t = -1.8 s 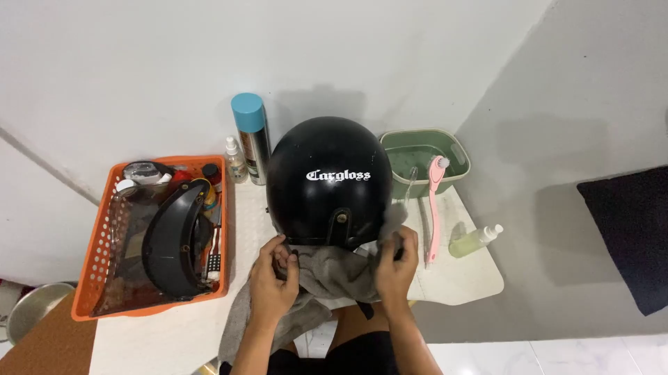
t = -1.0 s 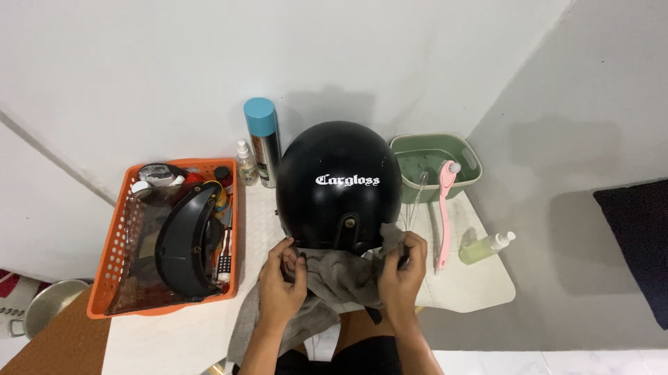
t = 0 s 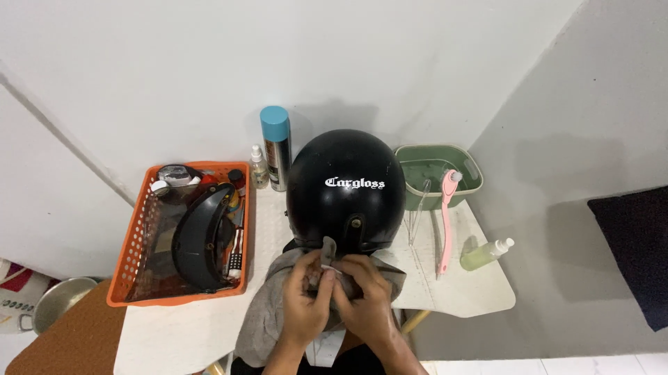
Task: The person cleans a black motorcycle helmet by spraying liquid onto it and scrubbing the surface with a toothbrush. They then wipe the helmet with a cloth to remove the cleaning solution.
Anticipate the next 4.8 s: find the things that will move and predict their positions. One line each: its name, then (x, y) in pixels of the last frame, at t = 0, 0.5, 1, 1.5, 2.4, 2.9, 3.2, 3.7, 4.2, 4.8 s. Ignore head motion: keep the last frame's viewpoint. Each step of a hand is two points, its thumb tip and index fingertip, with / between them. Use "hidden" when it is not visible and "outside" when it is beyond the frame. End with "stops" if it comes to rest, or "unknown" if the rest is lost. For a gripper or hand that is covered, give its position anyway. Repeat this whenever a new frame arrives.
grey cloth: (292, 302) (287, 307) (289, 299) (288, 300) (294, 295) (293, 291) (294, 287) (301, 290) (313, 292) (337, 274)
left hand: (330, 270)/(330, 254) (326, 239)/(333, 226) (328, 249)/(338, 236) (332, 254)/(340, 238) (348, 253)/(354, 239) (340, 235)/(350, 228) (355, 229)/(361, 214) (322, 258)/(328, 250) (333, 281)/(335, 268) (303, 241)/(283, 211)
right hand: (334, 276)/(336, 265) (341, 240)/(381, 211) (342, 244)/(382, 211) (351, 246)/(382, 211) (374, 253)/(382, 213) (373, 252)/(385, 214) (376, 257)/(385, 215) (373, 256)/(384, 213) (355, 310)/(362, 310) (395, 185)/(403, 178)

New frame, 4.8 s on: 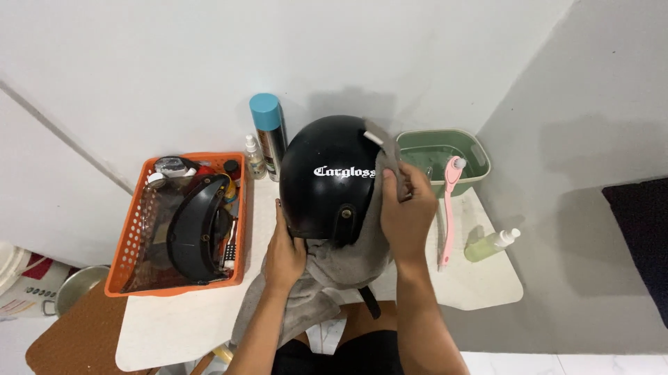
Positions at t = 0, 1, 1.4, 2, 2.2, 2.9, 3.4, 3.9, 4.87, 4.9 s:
grey cloth: (329, 266) (317, 271) (316, 273) (315, 286) (315, 285) (321, 284) (319, 282) (316, 282) (317, 287) (317, 288)
small spray bottle of yellow-green liquid: (491, 245) (491, 245) (491, 245) (491, 245) (491, 245) (494, 249) (436, 283) (372, 278) (355, 238) (356, 237)
left hand: (296, 232)/(276, 201) (295, 237)/(275, 203) (297, 235)/(275, 204) (299, 230)/(277, 200) (299, 232)/(275, 201) (296, 253)/(286, 207) (288, 247)/(278, 217) (299, 259)/(306, 261) (307, 260)/(316, 260) (307, 260)/(316, 260)
right hand: (388, 173)/(397, 166) (361, 232)/(352, 216) (360, 247)/(353, 229) (333, 290)/(325, 266) (366, 273)/(359, 258) (484, 244)/(517, 236) (452, 279)/(468, 234) (367, 283)/(377, 237) (346, 245)/(347, 212) (346, 245)/(347, 212)

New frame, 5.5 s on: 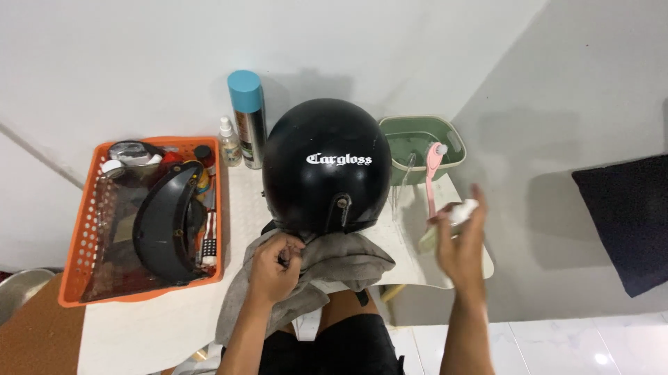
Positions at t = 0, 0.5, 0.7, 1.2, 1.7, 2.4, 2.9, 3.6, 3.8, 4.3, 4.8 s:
small spray bottle of yellow-green liquid: (444, 226) (468, 218) (470, 223) stops
clear toothbrush: (404, 181) (404, 181) (404, 181) (404, 181) (417, 199) (374, 213) (355, 220) (353, 231) (354, 233) (368, 226) (355, 222)
left hand: (296, 248)/(304, 250) (293, 252)/(305, 251) (293, 251)/(305, 249) (295, 250)/(305, 246) (280, 242)/(274, 229) (285, 227)/(269, 194) (280, 225)/(278, 203) (278, 226)/(273, 197) (280, 228)/(268, 193) (279, 222)/(277, 198) (279, 222)/(278, 200)
right hand: (445, 213)/(475, 187) (458, 208)/(483, 198) (458, 211)/(478, 205) (398, 210)/(417, 190) (419, 213)/(421, 202) (381, 218)/(374, 217) (366, 229)/(359, 226) (362, 238)/(357, 233) (364, 240)/(365, 236) (374, 225)/(371, 225) (364, 228)/(361, 226)

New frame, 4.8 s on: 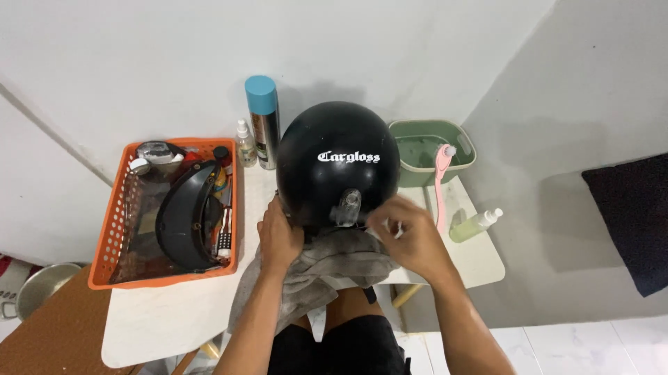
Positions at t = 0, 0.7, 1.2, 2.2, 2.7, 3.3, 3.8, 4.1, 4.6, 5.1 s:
clear toothbrush: (360, 218) (362, 211) (375, 212) (381, 209) (378, 207) (371, 211) (369, 227) (382, 209) (375, 216) (374, 221)
right hand: (369, 224)/(366, 222) (374, 221)/(369, 220) (381, 219)/(377, 216) (382, 213)/(381, 213) (380, 209)/(375, 211) (382, 216)/(378, 216) (378, 230)/(375, 230) (390, 209)/(389, 210) (383, 220)/(381, 220) (376, 223)/(374, 224)

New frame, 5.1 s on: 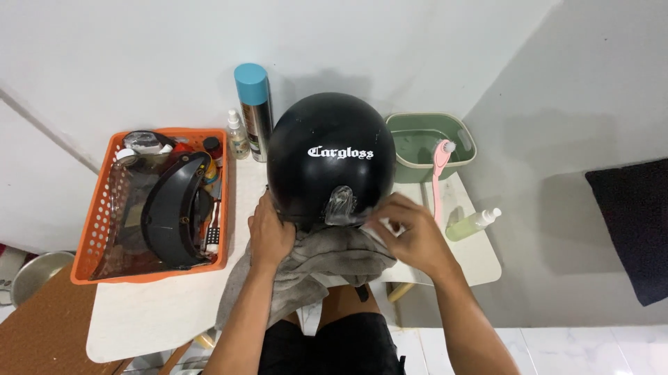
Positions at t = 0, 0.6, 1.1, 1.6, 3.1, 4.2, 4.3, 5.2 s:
clear toothbrush: (364, 219) (355, 219) (355, 219) (371, 201) (369, 219) (361, 213) (367, 203) (348, 229)
right hand: (367, 221)/(365, 222) (360, 225)/(359, 223) (366, 223)/(362, 221) (380, 207)/(375, 203) (375, 223)/(369, 222) (367, 217)/(364, 217) (374, 207)/(370, 205) (361, 232)/(356, 233)

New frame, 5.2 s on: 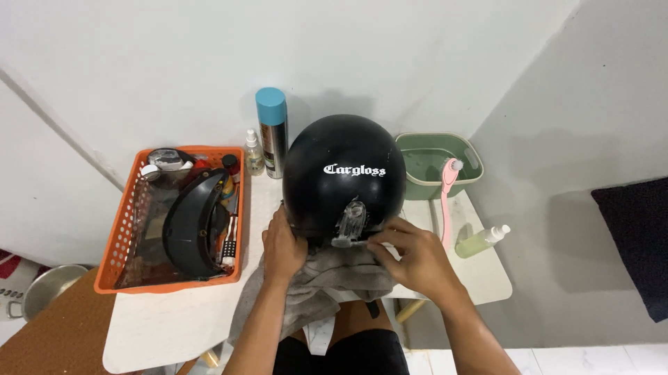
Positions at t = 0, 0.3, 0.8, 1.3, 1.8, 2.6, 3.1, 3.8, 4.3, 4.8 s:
clear toothbrush: (361, 243) (384, 218) (373, 230) (375, 234) (388, 221) (383, 213) (365, 223) (369, 241) (388, 222) (386, 225)
right hand: (374, 246)/(369, 247) (392, 223)/(389, 220) (380, 237)/(379, 236) (383, 239)/(379, 238) (398, 222)/(392, 219) (389, 217)/(384, 214) (380, 229)/(371, 226) (379, 246)/(376, 244) (392, 230)/(390, 228) (391, 229)/(389, 230)

